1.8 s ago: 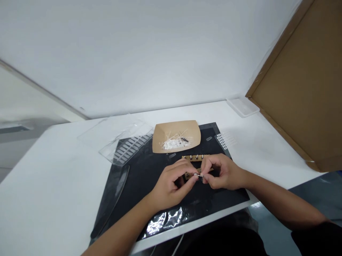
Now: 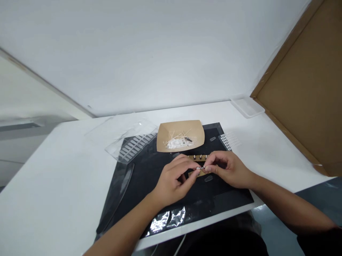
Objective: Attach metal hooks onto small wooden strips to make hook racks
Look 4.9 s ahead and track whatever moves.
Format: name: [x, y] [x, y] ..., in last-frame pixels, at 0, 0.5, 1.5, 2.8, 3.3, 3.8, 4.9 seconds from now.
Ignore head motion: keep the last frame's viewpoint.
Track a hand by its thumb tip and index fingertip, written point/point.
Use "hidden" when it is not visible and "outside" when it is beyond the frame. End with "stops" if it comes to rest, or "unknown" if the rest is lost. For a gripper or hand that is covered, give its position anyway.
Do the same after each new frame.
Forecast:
small metal hook peg: [200, 169] [202, 173] [205, 177] [198, 172] stops
left hand: [198, 171]/[202, 169] [199, 176]/[206, 175] [202, 179]/[210, 180] [196, 172]/[201, 171] [196, 171]/[200, 170] [199, 173]/[201, 169] [200, 174]/[201, 175]
right hand: [204, 169]/[206, 170] [206, 173]/[208, 176] [209, 174]/[210, 179] [214, 159]/[216, 166] [212, 161]/[222, 168] [210, 149]/[211, 151] [200, 173]/[201, 165]

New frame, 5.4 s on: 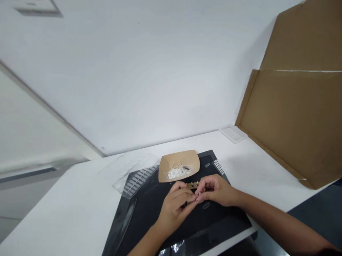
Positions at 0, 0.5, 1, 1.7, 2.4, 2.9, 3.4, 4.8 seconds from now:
small metal hook peg: [197, 196] [212, 185] [214, 192] stops
left hand: [199, 199]/[198, 201] [199, 201]/[198, 194] [197, 204]/[196, 199] [198, 203]/[196, 200] [197, 204]/[196, 200] [197, 204]/[196, 200] [195, 196]/[193, 199] [160, 229]/[168, 226]
right hand: [196, 202]/[196, 195] [210, 188]/[212, 186] [215, 194]/[214, 193] [216, 197]/[215, 196] [216, 199]/[216, 195] [223, 167]/[223, 166] [228, 166]/[224, 164] unknown

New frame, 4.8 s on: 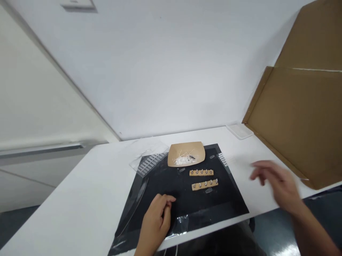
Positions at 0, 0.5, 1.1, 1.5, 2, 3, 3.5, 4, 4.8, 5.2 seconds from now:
left hand: [168, 202]/[174, 201] [169, 204]/[176, 203] [169, 204]/[177, 202] [169, 203]/[177, 201] [169, 203]/[177, 201] [171, 202]/[177, 200] [171, 203]/[177, 200] [172, 203]/[177, 200] [170, 201]/[176, 199] [170, 193]/[177, 191]

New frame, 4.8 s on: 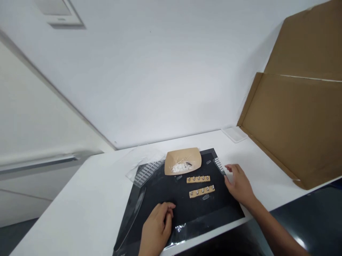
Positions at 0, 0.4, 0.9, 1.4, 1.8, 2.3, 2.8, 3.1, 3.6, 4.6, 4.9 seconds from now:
clear sheet of white adhesive tabs: [221, 165] [219, 163] [218, 163] [218, 164] [216, 163] stops
left hand: [168, 211]/[174, 208] [167, 204]/[174, 202] [186, 176]/[191, 178] [183, 178]/[187, 177] [189, 181]/[188, 179] [189, 182]/[188, 183] [192, 184]/[191, 185] [191, 182]/[192, 179] [193, 182]/[196, 179] [192, 181]/[196, 180] [190, 182]/[194, 178]
right hand: [227, 175]/[226, 167] [223, 170]/[221, 164] [222, 168]/[221, 168] [222, 164]/[222, 166] [216, 165]/[216, 167] [202, 172]/[203, 173] [201, 175]/[202, 176] [199, 176]/[201, 177] [196, 179]/[198, 180] [197, 179]/[197, 181] [198, 176]/[199, 179]

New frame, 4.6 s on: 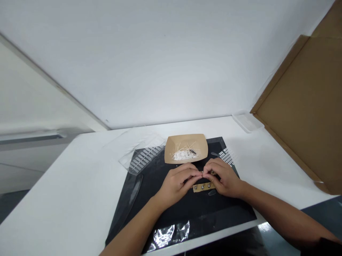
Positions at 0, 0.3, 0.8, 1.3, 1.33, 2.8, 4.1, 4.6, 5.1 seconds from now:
left hand: [199, 177]/[203, 176] [195, 176]/[200, 172] [195, 176]/[199, 176] stops
right hand: [205, 175]/[205, 177] [206, 171]/[207, 174] [205, 172]/[206, 174] [204, 172]/[206, 174] [204, 171]/[206, 174] [199, 174]/[200, 176] [201, 174]/[203, 175] [201, 175]/[203, 175] [197, 177]/[200, 177]

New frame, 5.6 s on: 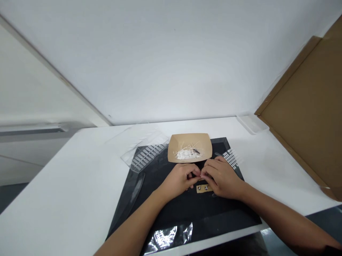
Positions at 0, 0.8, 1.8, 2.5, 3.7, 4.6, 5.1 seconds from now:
right hand: [204, 175]/[205, 178] [204, 173]/[205, 176] [202, 178]/[204, 180] [225, 157]/[224, 157] [228, 157]/[225, 157] [226, 154]/[225, 156] [226, 154]/[226, 156]

